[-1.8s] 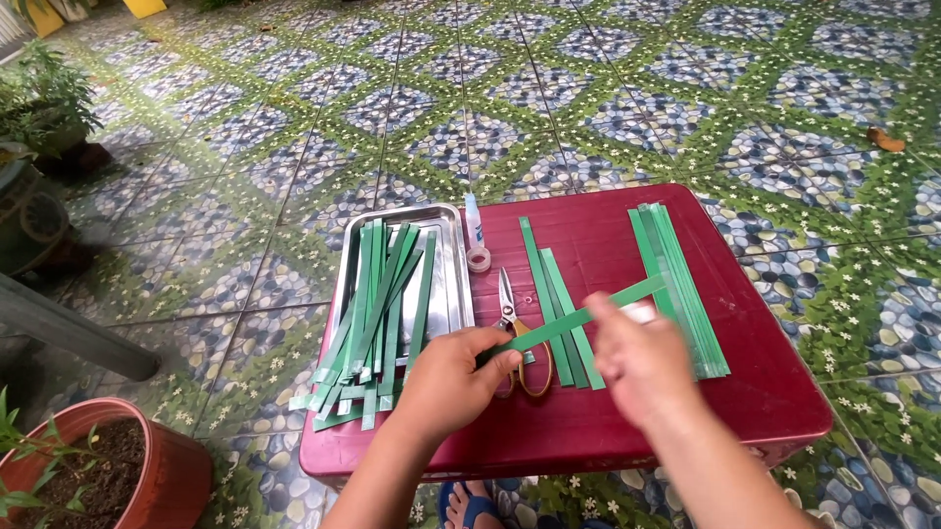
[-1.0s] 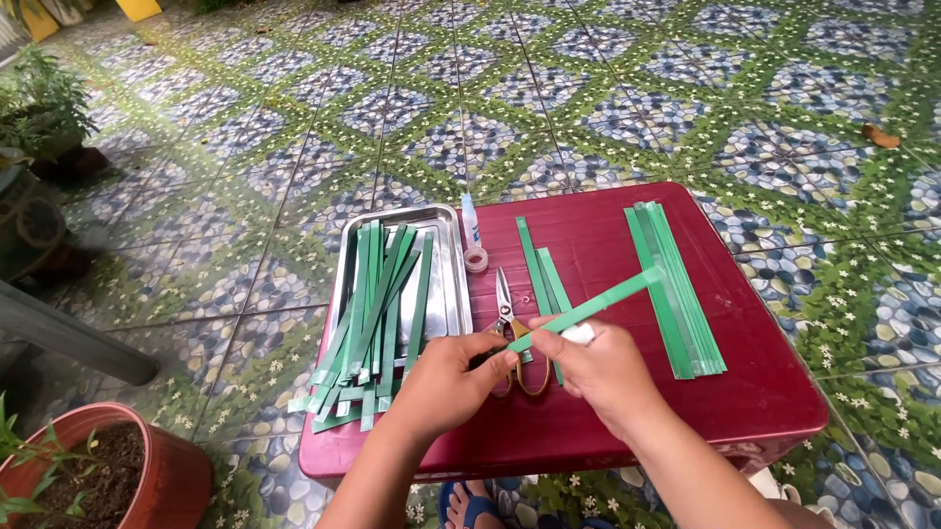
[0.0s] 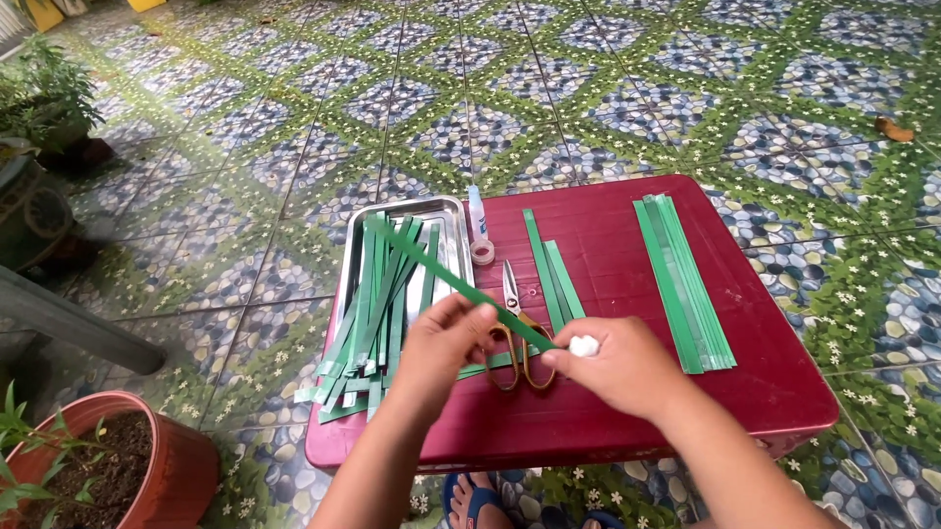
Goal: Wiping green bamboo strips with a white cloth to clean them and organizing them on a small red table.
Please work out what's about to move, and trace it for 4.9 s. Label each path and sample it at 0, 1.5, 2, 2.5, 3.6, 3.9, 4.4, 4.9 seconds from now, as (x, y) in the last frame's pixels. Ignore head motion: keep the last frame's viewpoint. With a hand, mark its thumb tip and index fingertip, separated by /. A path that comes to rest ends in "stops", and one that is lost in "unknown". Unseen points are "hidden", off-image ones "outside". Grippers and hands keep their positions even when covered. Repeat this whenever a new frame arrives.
green bamboo strip: (463, 287) (574, 305) (574, 307) (566, 302) (580, 305) (591, 301) (572, 302) (583, 307)
white cloth: (584, 345) (581, 308) (616, 282) (542, 331) (561, 317) (644, 274) (618, 285) (531, 338)
left hand: (493, 310)/(493, 306) (477, 316)/(521, 318) (516, 351)/(526, 376) (515, 349)/(516, 377) (510, 338)/(512, 344) (508, 338)/(517, 340) (508, 345)/(512, 332) (517, 348)/(522, 342)
right hand: (551, 364)/(551, 358) (572, 312)/(579, 308) (610, 286)/(619, 286) (544, 333)/(555, 332) (561, 318)/(573, 320) (634, 272)/(656, 275) (610, 287)/(620, 288) (525, 339)/(543, 344)

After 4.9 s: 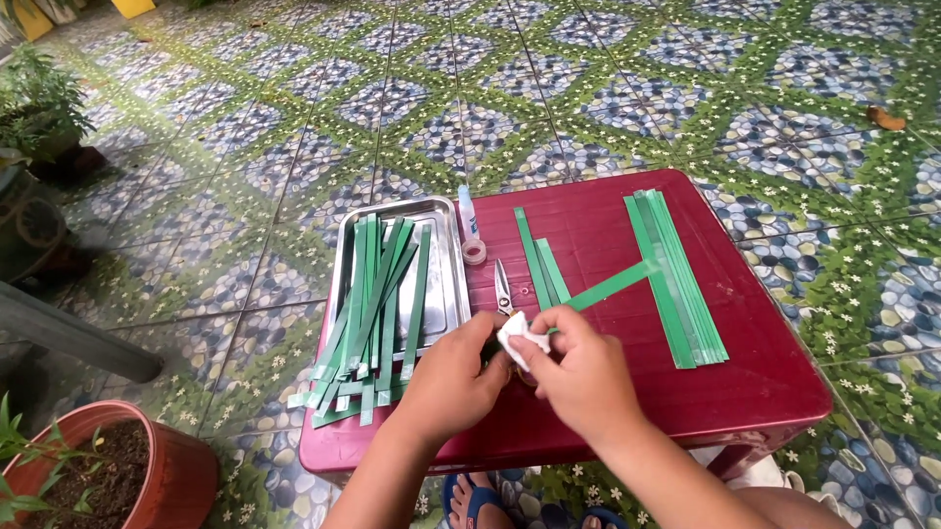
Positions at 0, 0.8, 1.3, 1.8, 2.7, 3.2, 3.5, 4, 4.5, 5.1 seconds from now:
green bamboo strip: (573, 306) (562, 299) (581, 292) (523, 258) (443, 307) (474, 329) (508, 307) (563, 295) (585, 297) (648, 310)
white cloth: (522, 338) (582, 292) (637, 266) (547, 328) (590, 347) (573, 381) (599, 356) (620, 343) (600, 361) (578, 379)
left hand: (509, 349)/(513, 341) (495, 343)/(513, 353) (500, 344)/(504, 371) (482, 328)/(504, 329) (478, 311)/(477, 304) (513, 333)/(516, 323) (494, 316)/(495, 300) (464, 303)/(472, 293) (493, 320)/(487, 308) (512, 331)/(504, 323)
right hand: (517, 339)/(534, 344) (582, 295)/(599, 289) (626, 269)/(635, 265) (552, 336)/(559, 323) (594, 350)/(590, 325) (539, 322)/(534, 339) (578, 299)/(562, 306) (606, 286)/(591, 284) (573, 302)/(563, 299) (536, 327)/(537, 313)

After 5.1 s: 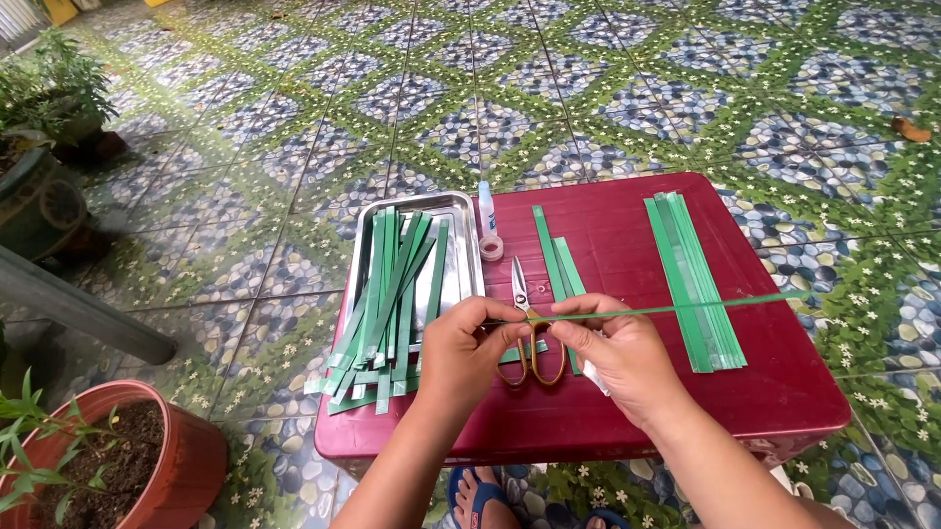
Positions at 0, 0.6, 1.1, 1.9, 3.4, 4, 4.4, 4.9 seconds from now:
green bamboo strip: (669, 309) (669, 308) (616, 299) (586, 325) (545, 336) (526, 333) (506, 332) (491, 319)
white cloth: (594, 375) (596, 373) (606, 349) hidden (599, 349) (602, 345) (596, 352) (595, 355)
left hand: (530, 325)/(522, 316) (527, 326)/(519, 320) (504, 318)/(501, 315) (537, 340)/(530, 326) (545, 342)/(543, 334) (535, 337)/(532, 335) (545, 341)/(550, 337) (546, 339)/(548, 334)
right hand: (554, 322)/(555, 309) (554, 322)/(555, 310) (565, 325)/(571, 311) (564, 330)/(555, 330) (558, 337)/(555, 341) (559, 335)/(561, 336) (559, 342)/(559, 341) (555, 345)/(557, 357)

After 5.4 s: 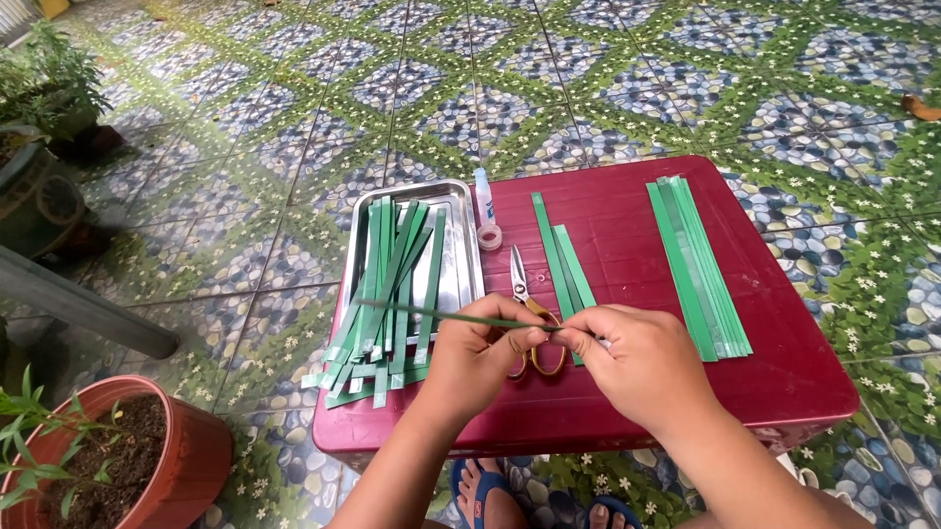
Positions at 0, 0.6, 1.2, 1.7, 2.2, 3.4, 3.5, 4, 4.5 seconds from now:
green bamboo strip: (478, 319) (489, 316) (489, 312) (484, 305) (444, 314) (406, 313) (430, 322) (493, 327) (493, 283)
white cloth: (603, 344) (607, 341) (595, 375) (622, 360) (599, 351) (589, 357) (588, 360) (587, 371) (627, 348)
left hand: (550, 335)/(545, 329) (532, 322)/(526, 319) (519, 322)/(503, 312) (512, 309)/(496, 304) (545, 329)/(533, 317) (543, 319)/(540, 308) (542, 321)/(539, 311) (543, 318)/(539, 310) (483, 285)/(469, 282)
right hand: (564, 332)/(561, 343) (561, 325)/(561, 320) (562, 311)/(551, 296) (581, 303)/(591, 290) (554, 328)/(554, 331) (555, 327)/(555, 331) (557, 324)/(556, 329) (561, 312)/(558, 314) (597, 283)/(597, 270)

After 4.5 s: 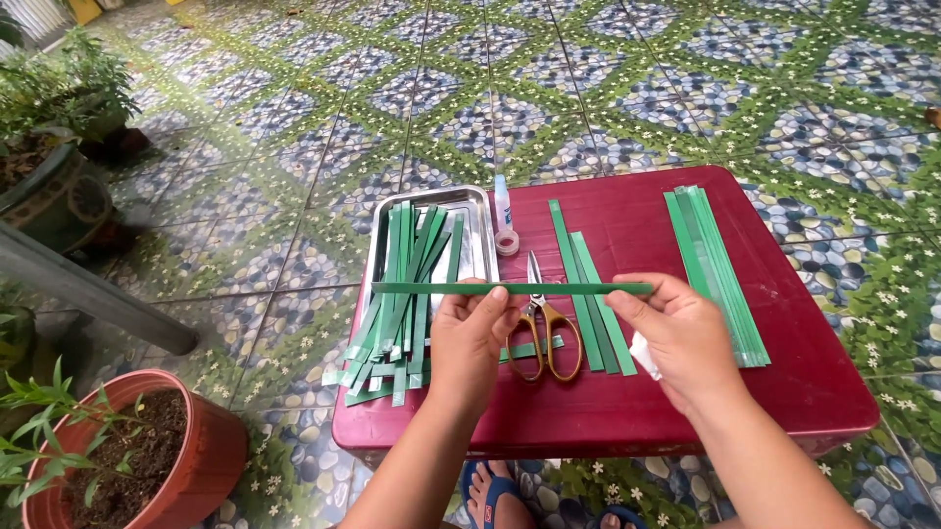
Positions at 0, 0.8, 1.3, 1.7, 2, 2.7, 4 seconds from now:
green bamboo strip: (512, 288) (528, 299) (542, 294) (558, 287) (568, 285) (502, 303) (703, 275)
white cloth: (644, 354) (633, 357) (642, 351) (654, 344) (658, 341) (643, 387) hidden
left hand: (501, 290)/(487, 286) (512, 302)/(507, 294) (507, 301)/(508, 280) (482, 289)/(495, 270) (429, 281)/(455, 268) (445, 275)/(456, 267) (407, 323)/(398, 307)
right hand: (614, 290)/(615, 277) (609, 297)/(603, 288) (619, 297)/(614, 283) (631, 294)/(624, 278) (638, 287)/(629, 281) (582, 348)/(585, 351) (712, 305)/(737, 328)

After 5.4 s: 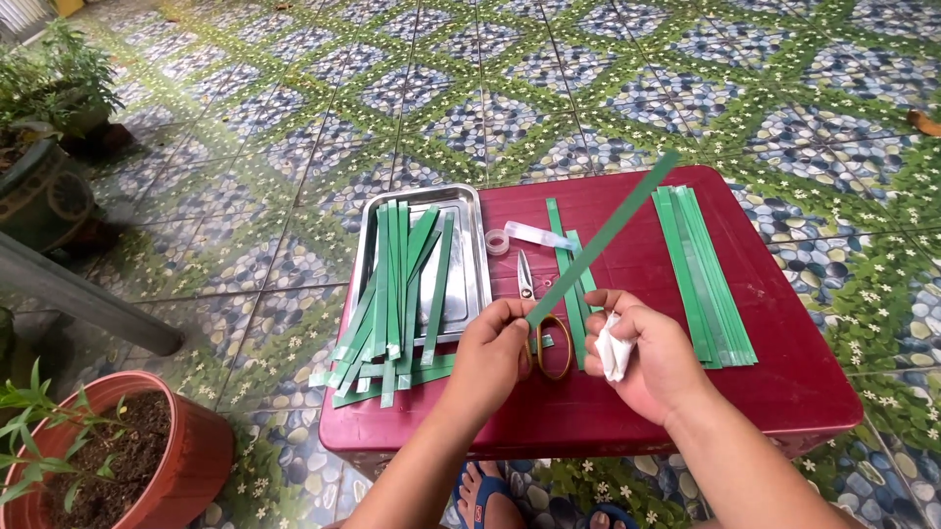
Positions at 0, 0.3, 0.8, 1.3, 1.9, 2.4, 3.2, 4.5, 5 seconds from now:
green bamboo strip: (600, 241) (660, 281) (698, 275) (696, 269) (677, 272) (644, 273) (557, 248) (596, 302) (599, 289)
white cloth: (613, 348) (616, 360) (649, 329) (645, 324) (631, 334) (605, 337) (564, 342) (660, 275) (594, 307)
small glue bottle: (535, 235) (535, 235) (514, 214) (497, 197) stops
left hand: (521, 322)/(542, 312) (547, 332)/(564, 325) (555, 245)/(566, 238) (507, 195)/(492, 183) (532, 242)/(512, 234) (587, 354)/(575, 372) (551, 343)/(549, 344) (525, 343)/(527, 380) (533, 340)/(535, 374)
right hand: (611, 337)/(586, 296) (594, 302)/(584, 309) (649, 269)/(629, 284) (644, 266)/(625, 283) (622, 277)/(604, 292) (586, 298)/(566, 324) (561, 323)/(538, 329) (665, 257)/(668, 256) (603, 295)/(592, 287)

